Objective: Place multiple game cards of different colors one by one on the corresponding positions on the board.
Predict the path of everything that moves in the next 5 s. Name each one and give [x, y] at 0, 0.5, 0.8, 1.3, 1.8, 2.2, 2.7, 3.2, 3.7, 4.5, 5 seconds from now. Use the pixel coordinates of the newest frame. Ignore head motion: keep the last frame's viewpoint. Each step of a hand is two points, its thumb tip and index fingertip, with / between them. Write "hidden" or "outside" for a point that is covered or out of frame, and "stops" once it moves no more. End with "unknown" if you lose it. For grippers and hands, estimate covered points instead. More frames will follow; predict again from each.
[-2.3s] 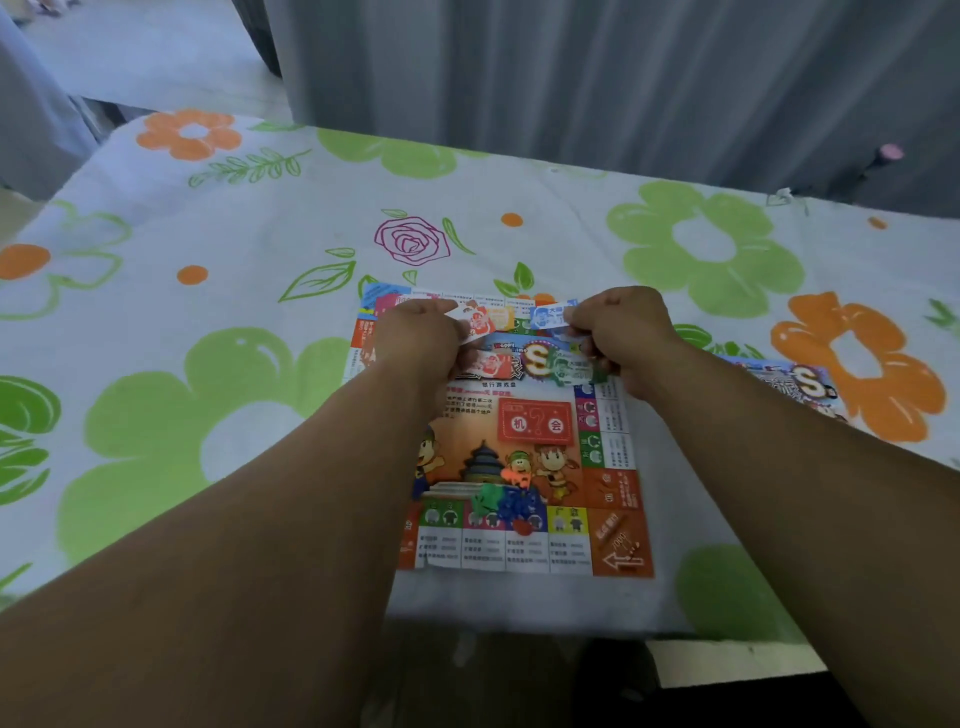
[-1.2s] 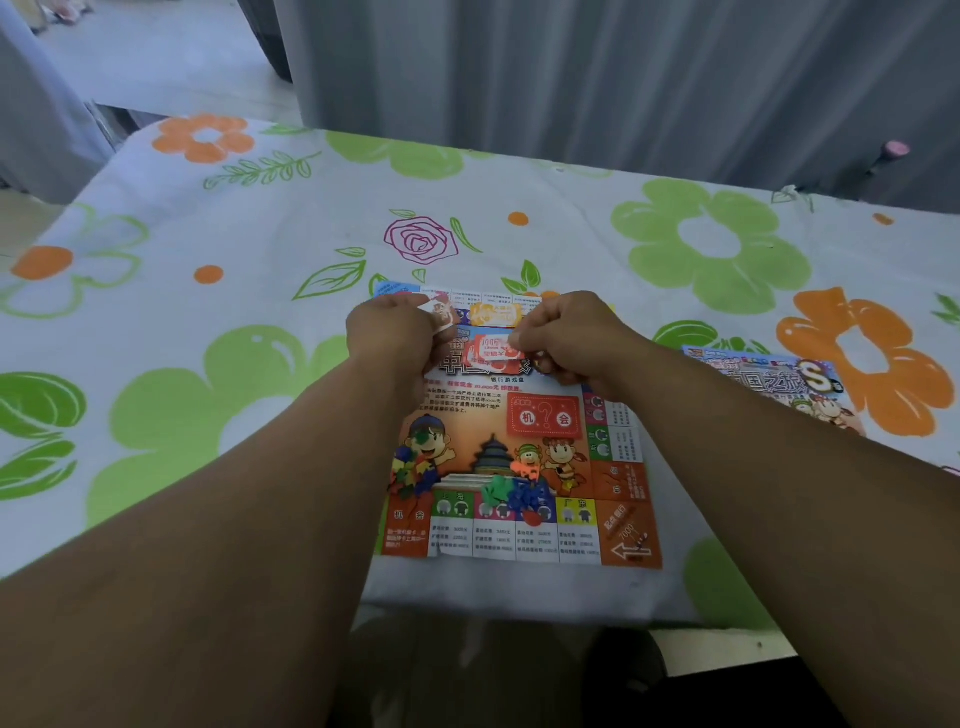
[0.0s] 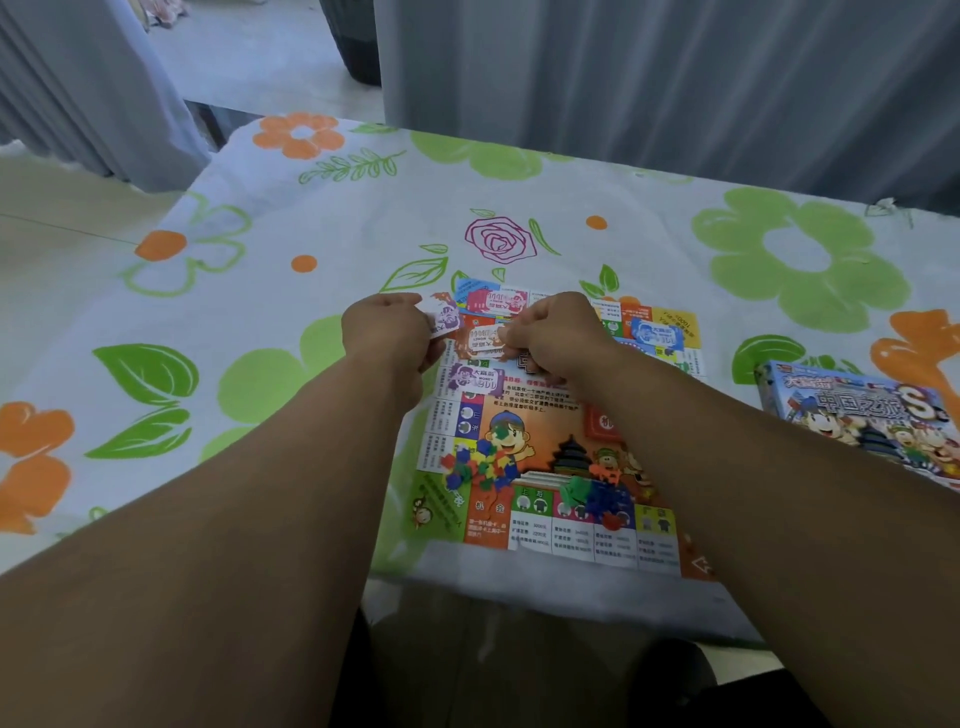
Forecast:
stack of small game cards: [439, 315] [459, 320] [433, 316] [452, 321] [441, 313] [447, 316] [428, 310] [446, 313] [452, 315] [478, 308] [474, 315]
purple game card: hidden [469, 326] [480, 353] [482, 381] stops
brown game card: hidden hidden hidden hidden [489, 327] [485, 347] hidden hidden hidden hidden hidden
brown game card: hidden hidden hidden hidden hidden hidden [475, 331] [487, 348] stops
pink game card: hidden hidden hidden hidden hidden hidden hidden [469, 313] [497, 297] [502, 300] [504, 302]
red game card: hidden hidden hidden hidden hidden hidden hidden hidden hidden [516, 316] [566, 356]
left hand: [423, 319]/[425, 300] [455, 328]/[453, 303] [418, 322]/[421, 296] [444, 334]/[438, 306] [422, 322]/[429, 297] [434, 325]/[428, 302] [408, 323]/[414, 296] [444, 325]/[433, 303] [430, 323]/[431, 302] [471, 321]/[470, 297] [471, 329]/[465, 299]
right hand: [507, 335]/[510, 347] [482, 334]/[495, 345] [499, 355]/[506, 362] [501, 350]/[521, 362] [510, 331]/[515, 342] [500, 322]/[515, 341] [496, 334]/[501, 347] [488, 306]/[506, 331] [514, 305]/[516, 314] [526, 313]/[536, 320] [572, 350]/[594, 346]

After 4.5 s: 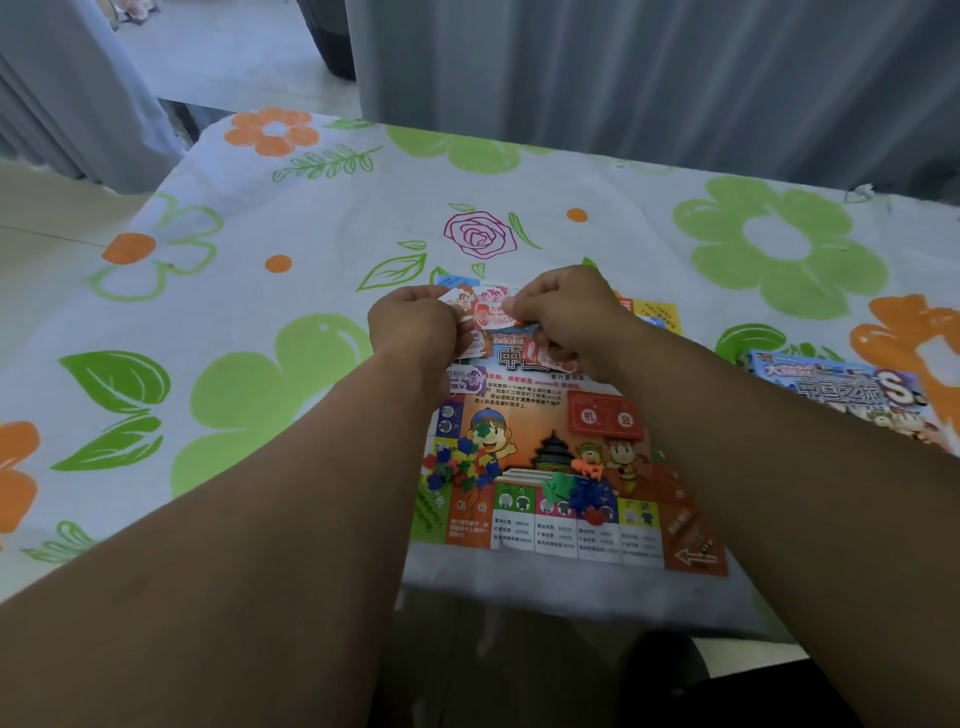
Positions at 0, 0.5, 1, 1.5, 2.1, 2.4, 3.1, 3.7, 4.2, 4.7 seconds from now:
stack of small game cards: [458, 305] [453, 312] [456, 320] [452, 317] [469, 312] [470, 314] [414, 316] stops
red game card: [497, 312] [549, 351] [510, 362] [509, 359] [562, 342] [553, 353] stops
brown game card: hidden hidden hidden hidden hidden hidden [470, 328] [462, 350] hidden hidden
brown game card: hidden hidden hidden hidden hidden hidden hidden [433, 326] [464, 340] [462, 349]
left hand: [450, 318]/[448, 293] [451, 326]/[444, 296] [455, 328]/[446, 310] [453, 326]/[446, 309] [470, 324]/[460, 302] [472, 327]/[459, 302] [400, 324]/[399, 302] [406, 324]/[412, 299] [396, 322]/[395, 302] [408, 321]/[407, 298]
right hand: [507, 309]/[517, 316] [555, 345]/[577, 341] [519, 344]/[519, 338] [502, 375]/[522, 337] [582, 335]/[582, 331] [573, 335]/[586, 330] [486, 317]/[490, 325] [450, 326]/[459, 328] [482, 330]/[494, 332] [458, 323]/[466, 339]

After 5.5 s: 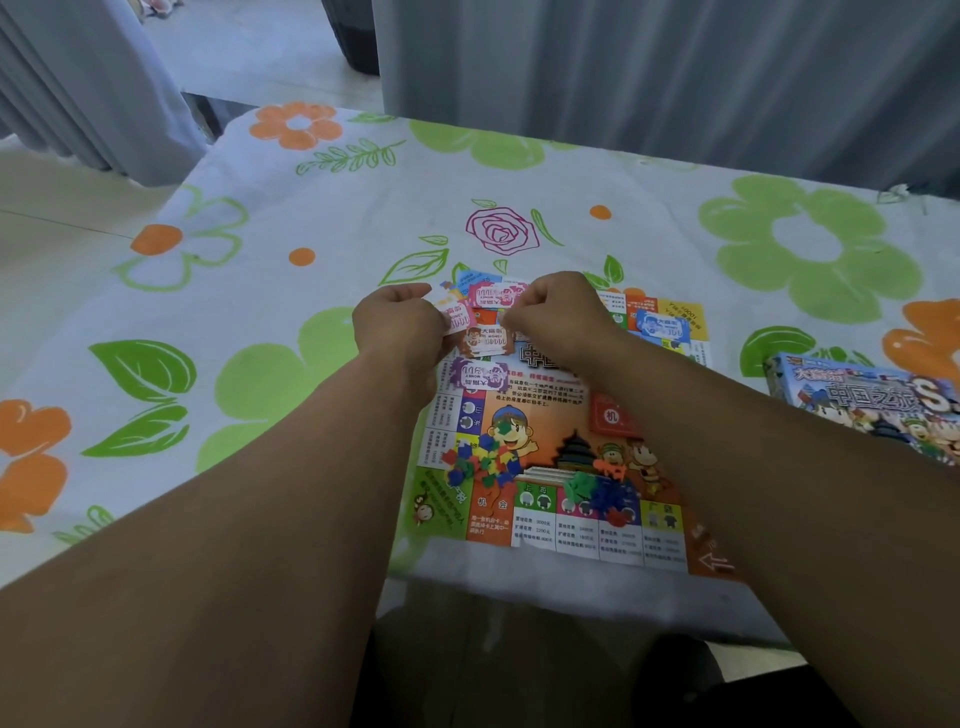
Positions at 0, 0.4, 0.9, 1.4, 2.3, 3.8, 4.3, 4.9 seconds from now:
stack of small game cards: [453, 314] [450, 300] [453, 308] [487, 298] [556, 304] [554, 308] [575, 311] [458, 294]
pink game card: hidden [474, 311] [494, 296] hidden hidden hidden hidden [499, 296]
yellow game card: hidden hidden hidden [507, 311] [630, 324] [594, 310] [594, 310] hidden
blue game card: hidden hidden hidden hidden hidden [651, 304] [664, 324] [664, 324]
left hand: [441, 320]/[433, 294] [444, 313]/[444, 289] [435, 316]/[433, 295] [479, 310]/[480, 287] [542, 313]/[543, 289] [544, 318]/[545, 295] [569, 325]/[563, 302] [443, 310]/[445, 283]
right hand: [505, 319]/[523, 330] [489, 308]/[499, 315] [504, 276]/[522, 288] [522, 306]/[532, 313] [646, 318]/[658, 326] [661, 297]/[674, 311] [654, 293]/[670, 309] [533, 309]/[543, 320]

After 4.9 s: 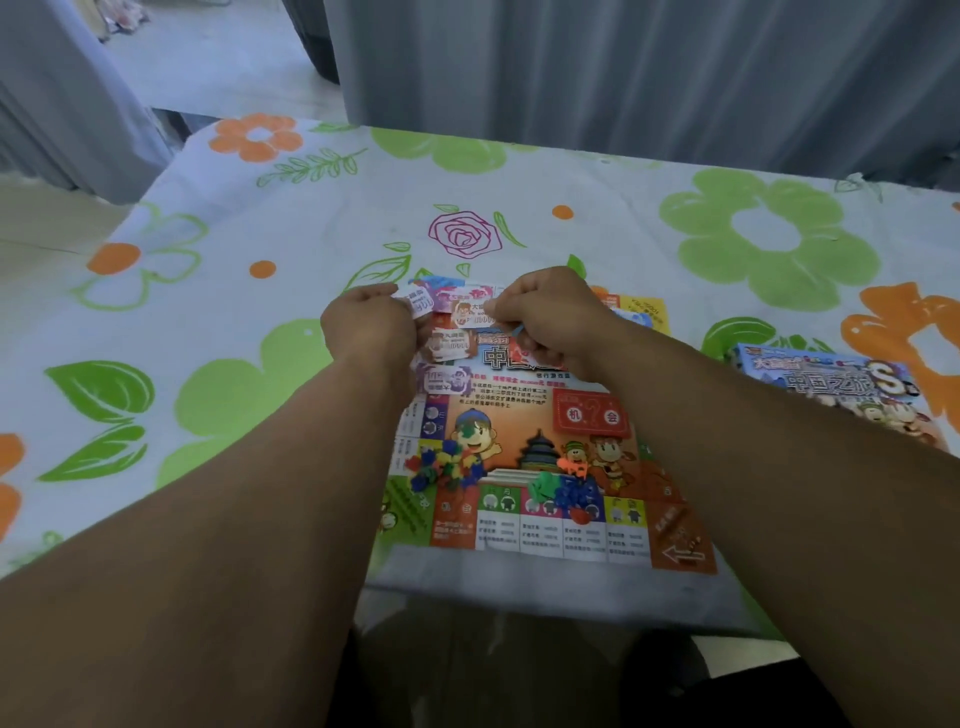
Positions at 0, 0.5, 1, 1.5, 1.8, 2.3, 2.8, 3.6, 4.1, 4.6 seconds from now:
stack of small game cards: [414, 300] [408, 307] [395, 309] [408, 314] [428, 310] [506, 308] [535, 314] [425, 313] [423, 312] [481, 303]
brown game card: [473, 314] [450, 345] [450, 345] [450, 345] [450, 345] [450, 345] [450, 345] [450, 345] [450, 345] hidden
purple game card: hidden hidden [432, 344] [442, 380] stops
blue game card: hidden hidden hidden hidden [443, 319] [571, 297] [619, 320] [625, 320] [625, 320] hidden
left hand: [400, 317]/[401, 290] [397, 311]/[386, 296] [379, 317]/[378, 298] [399, 321]/[390, 301] [429, 319]/[424, 301] [489, 322]/[491, 297] [519, 324]/[516, 303] [414, 327]/[408, 304] [417, 317]/[404, 305] [469, 316]/[468, 297]
right hand: [490, 312]/[501, 322] [450, 321]/[484, 333] [449, 342]/[461, 350] [446, 328]/[469, 346] [449, 314]/[462, 329] [584, 293]/[597, 312] [620, 312]/[653, 319] [491, 282]/[499, 294] [479, 279]/[487, 291] [527, 289]/[537, 304]

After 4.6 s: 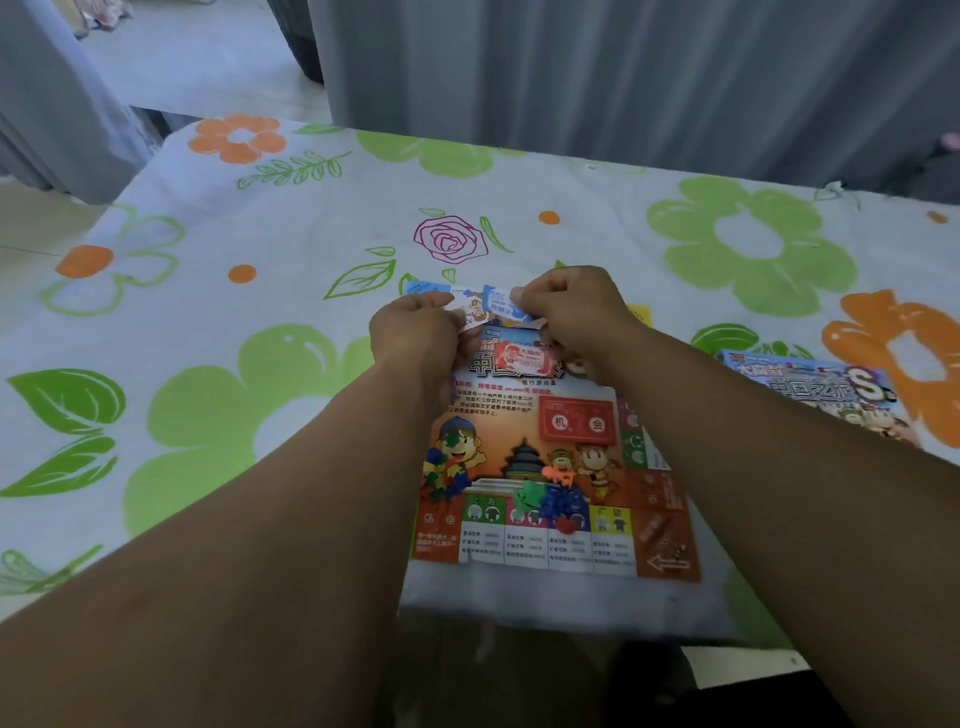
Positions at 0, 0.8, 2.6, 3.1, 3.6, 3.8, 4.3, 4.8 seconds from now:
stack of small game cards: [468, 309] [512, 318] [394, 314] [452, 317] [510, 320] [515, 319] [441, 311] [379, 313]
blue game card: [507, 305] [610, 326] [608, 327] hidden hidden hidden hidden hidden
blue game card: hidden hidden [436, 310] [597, 312] [611, 326] stops
brown game card: hidden hidden hidden hidden hidden hidden [453, 323] [429, 352]
left hand: [455, 323]/[454, 304] [503, 327]/[498, 309] [382, 322]/[381, 305] unknown
right hand: [514, 295]/[524, 311] [620, 315]/[644, 318] [454, 314]/[464, 323] [610, 305]/[622, 320] [619, 315]/[633, 323] [588, 304]/[595, 319] [470, 322]/[481, 334] [447, 336]/[471, 352]

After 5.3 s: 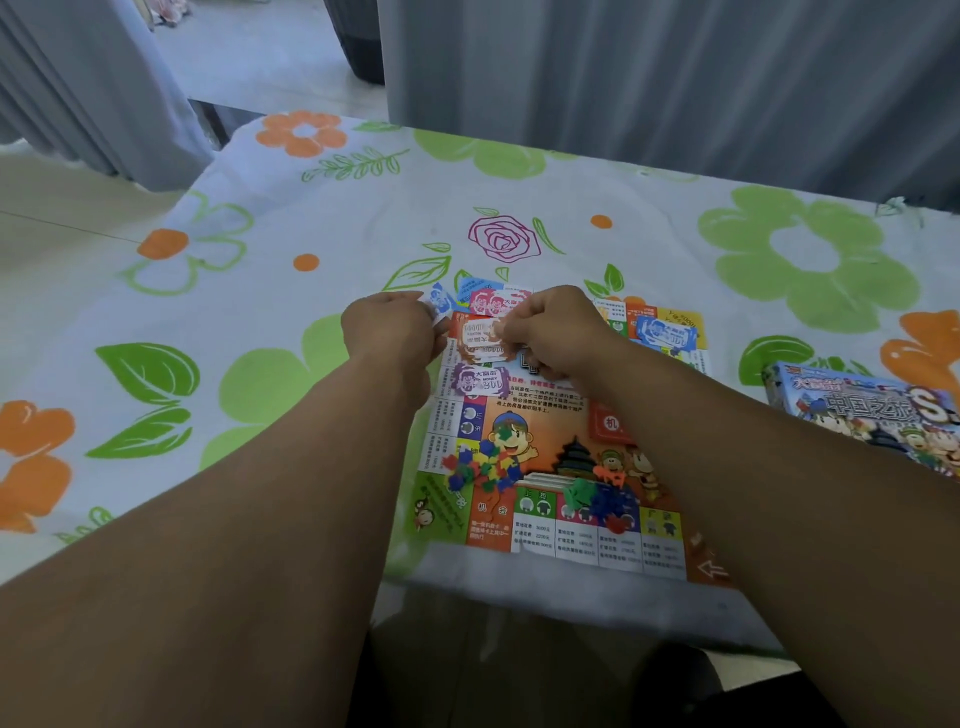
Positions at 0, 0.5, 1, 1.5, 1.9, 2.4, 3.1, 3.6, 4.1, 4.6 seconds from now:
blue game card: hidden [511, 304] [656, 314] [663, 328] stops
left hand: [427, 310]/[432, 298] [499, 314]/[502, 303] [574, 312]/[580, 302] [589, 319]/[585, 303] [563, 307]/[565, 295] [480, 310]/[485, 275] [481, 302]/[489, 255] [479, 299]/[487, 257] stops
right hand: [501, 330]/[506, 342] [520, 299]/[524, 310] [671, 307]/[681, 319] [670, 312]/[703, 328] [661, 303]/[678, 313] [537, 308]/[527, 263] [508, 309]/[501, 273] [507, 306]/[501, 274] [518, 309]/[508, 272] [513, 309]/[504, 279]

